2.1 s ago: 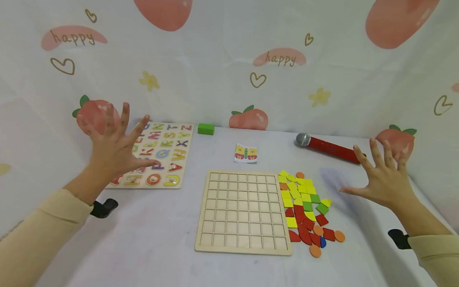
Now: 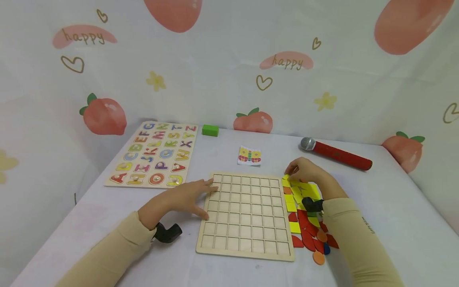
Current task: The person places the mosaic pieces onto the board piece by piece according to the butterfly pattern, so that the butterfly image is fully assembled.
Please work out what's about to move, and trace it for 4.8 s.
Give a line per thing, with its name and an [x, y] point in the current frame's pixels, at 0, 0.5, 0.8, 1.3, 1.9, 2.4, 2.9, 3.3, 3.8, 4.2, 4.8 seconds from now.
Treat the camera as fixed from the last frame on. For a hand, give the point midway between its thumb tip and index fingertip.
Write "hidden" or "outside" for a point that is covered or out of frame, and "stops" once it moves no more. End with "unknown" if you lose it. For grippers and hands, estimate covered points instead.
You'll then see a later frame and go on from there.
yellow square tile: [286, 178] [286, 177] [285, 175] [255, 170] [216, 186] stops
yellow square tile: [285, 183] [285, 183] [285, 183] [285, 183] [285, 183] [285, 183] [285, 183] [285, 183] [286, 183] [287, 182] [254, 177]
right hand: [285, 178] [286, 178] [284, 176] [251, 171] [215, 184] [215, 185] [256, 176] [281, 179] [285, 185] [287, 180] [254, 176]

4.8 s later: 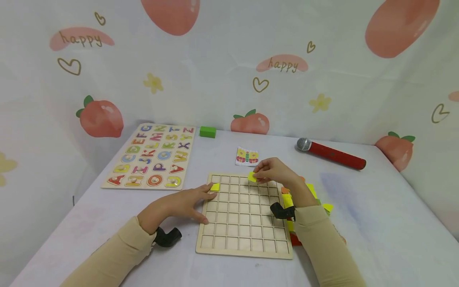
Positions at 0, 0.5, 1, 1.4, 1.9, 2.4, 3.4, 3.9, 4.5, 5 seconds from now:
yellow square tile: [252, 177] [225, 186] stops
yellow quarter-circle tile: [292, 182] [292, 182] [292, 182] [292, 182] [291, 182] [291, 182] [270, 176] [238, 184] [233, 188] [234, 189]
right hand: [252, 176] [224, 184] [223, 187] [235, 185] [277, 177] [291, 183] [266, 173] [234, 183] [230, 189] [235, 187]

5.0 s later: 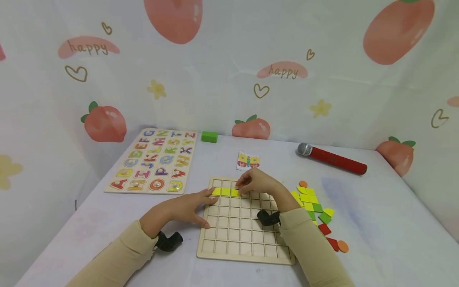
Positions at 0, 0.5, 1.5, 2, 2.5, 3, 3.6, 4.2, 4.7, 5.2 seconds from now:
orange round tile: [303, 183] [303, 183] [303, 183] [303, 185] [297, 177] [254, 185] [245, 193] stops
right hand: [236, 190] [276, 173] [301, 183] [301, 185] [293, 177] [253, 184] [244, 193] [256, 187] [291, 186] [300, 193]

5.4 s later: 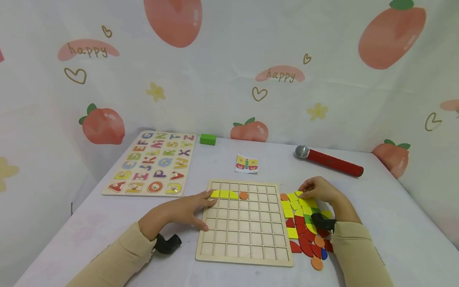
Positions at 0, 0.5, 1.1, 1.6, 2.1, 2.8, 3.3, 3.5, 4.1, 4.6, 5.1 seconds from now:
yellow quarter-circle tile: [299, 194] [292, 186] [260, 189] [254, 196] stops
yellow square tile: [286, 205] [286, 205] [286, 205] [286, 205] [286, 205] [286, 205] [287, 206] [287, 205] [278, 194] [263, 196] [263, 197]
right hand: [297, 195] [288, 186] [259, 188] [252, 197] [252, 197] [279, 201] [285, 208] [285, 207] [276, 194] [262, 195] [263, 196]

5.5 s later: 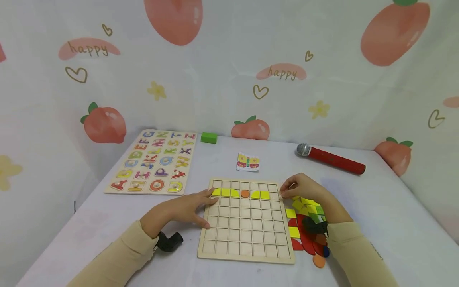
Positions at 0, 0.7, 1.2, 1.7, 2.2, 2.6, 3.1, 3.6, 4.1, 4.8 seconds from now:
yellow square tile: hidden [304, 211] [304, 211] [299, 204] [279, 193] [274, 195] stops
yellow square tile: [297, 204] [297, 204] [297, 204] [297, 204] [297, 204] [297, 204] [297, 204] [297, 204] [296, 203] [264, 194]
right hand: [279, 195] [301, 214] [302, 214] [297, 206] [280, 194] [274, 195] [274, 197] [287, 199] [293, 205] [262, 195]

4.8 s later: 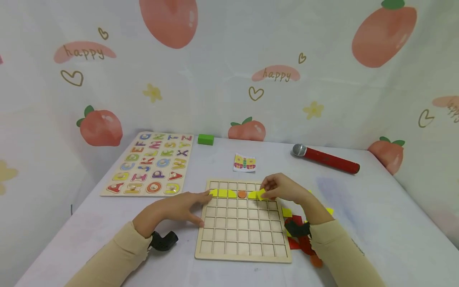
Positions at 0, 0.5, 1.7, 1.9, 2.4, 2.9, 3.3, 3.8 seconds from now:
yellow square tile: [261, 194] [220, 197] [212, 202] stops
right hand: [259, 195] [219, 197] [216, 199] [231, 196] [268, 189] [277, 193] [279, 195] [278, 190]

